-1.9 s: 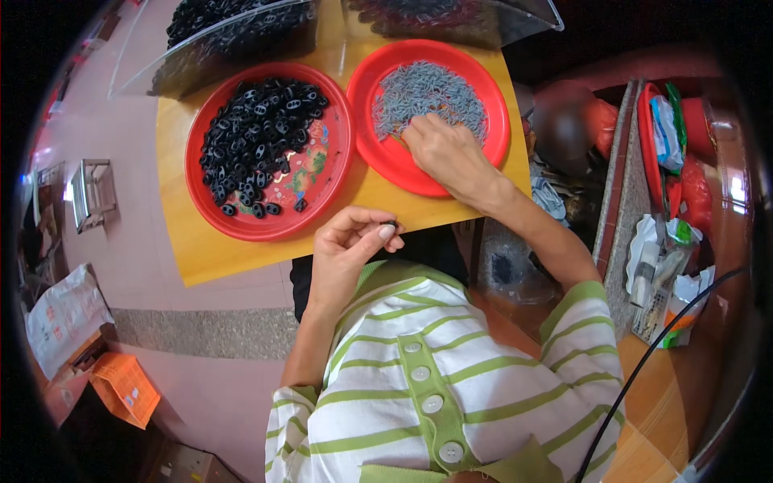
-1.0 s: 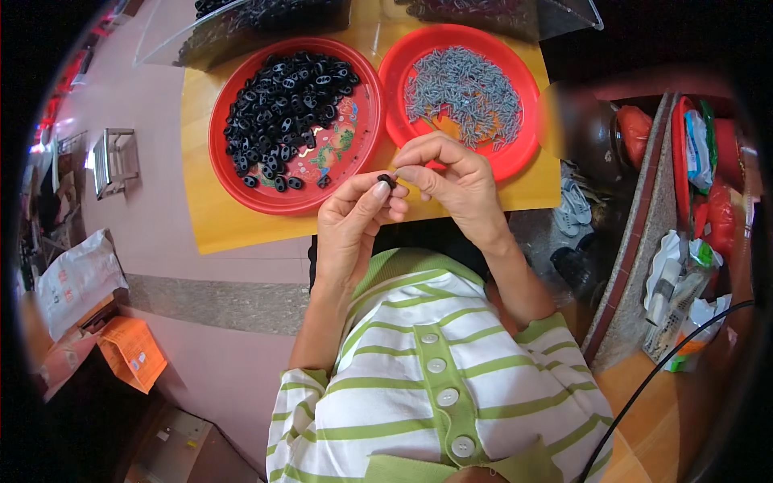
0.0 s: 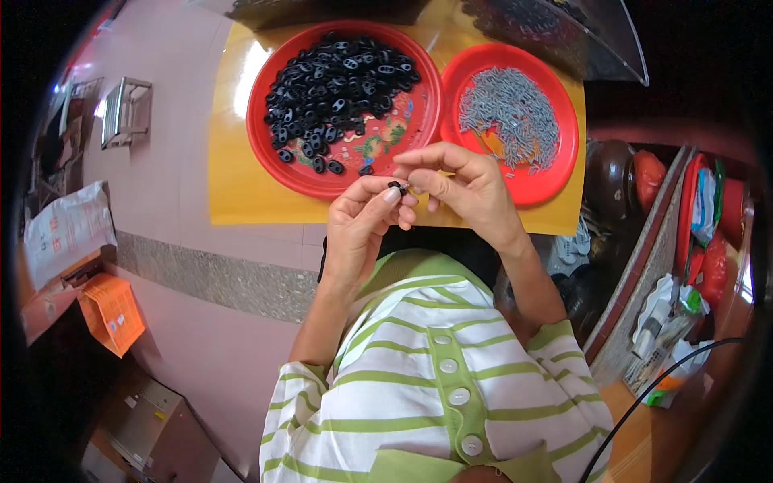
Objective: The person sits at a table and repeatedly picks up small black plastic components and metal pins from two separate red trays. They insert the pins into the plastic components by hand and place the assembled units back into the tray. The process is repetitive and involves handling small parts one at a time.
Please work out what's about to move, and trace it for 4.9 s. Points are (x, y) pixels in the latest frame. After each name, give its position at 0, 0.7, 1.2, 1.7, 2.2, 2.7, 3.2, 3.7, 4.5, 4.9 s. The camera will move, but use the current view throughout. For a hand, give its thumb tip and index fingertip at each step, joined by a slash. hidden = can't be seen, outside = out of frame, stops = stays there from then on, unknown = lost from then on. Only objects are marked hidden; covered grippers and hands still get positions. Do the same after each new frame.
small black plastic plunger: (396, 187) (380, 199) (369, 194) (385, 170) (389, 164) (378, 158) stops
small metal spring pin: (408, 187) (390, 200) (380, 193) (395, 169) (400, 163) hidden hidden hidden hidden hidden
black oval plastic housing: hidden (317, 141) (364, 133) (409, 138) (417, 141) (396, 146) (395, 143) (381, 157) (389, 140) (388, 143)
left hand: (388, 192)/(400, 186) (374, 205)/(384, 196) (361, 198)/(370, 189) (376, 177)/(382, 168) (382, 172)/(388, 161) (374, 164)/(376, 154) stops
right hand: (417, 173)/(405, 163) (322, 147)/(325, 129) (365, 142)/(363, 128) (421, 145)/(412, 127) (433, 139)/(423, 125) (411, 147)/(403, 133) (409, 150)/(404, 134) (397, 165)/(393, 147) (407, 143)/(398, 130) (405, 147)/(397, 133)

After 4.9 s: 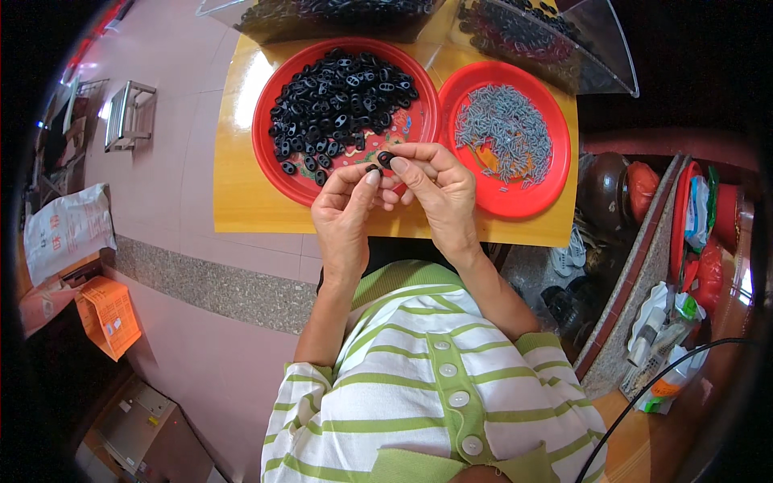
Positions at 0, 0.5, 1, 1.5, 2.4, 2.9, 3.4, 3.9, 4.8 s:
small black plastic plunger: (373, 170) (372, 168) (375, 168) (375, 168) (380, 164) (389, 171) (400, 187) (411, 203) (368, 141)
black oval plastic housing: (386, 158) (385, 160) (384, 160) (383, 161) (387, 162) (393, 169) (403, 186) (413, 203) (369, 140)
left hand: (371, 175)/(375, 167) (371, 175)/(375, 166) (372, 175)/(376, 164) (372, 175)/(378, 164) (364, 168)/(375, 163) (375, 169)/(386, 161) (394, 196)/(394, 173) (400, 208)/(403, 194) (363, 149)/(357, 142)
right hand: (403, 162)/(395, 149) (400, 164)/(393, 153) (399, 164)/(394, 155) (398, 166)/(393, 156) (393, 181)/(398, 156) (397, 190)/(400, 161) (407, 202)/(409, 182) (412, 213)/(415, 201) (515, 159)/(514, 151)

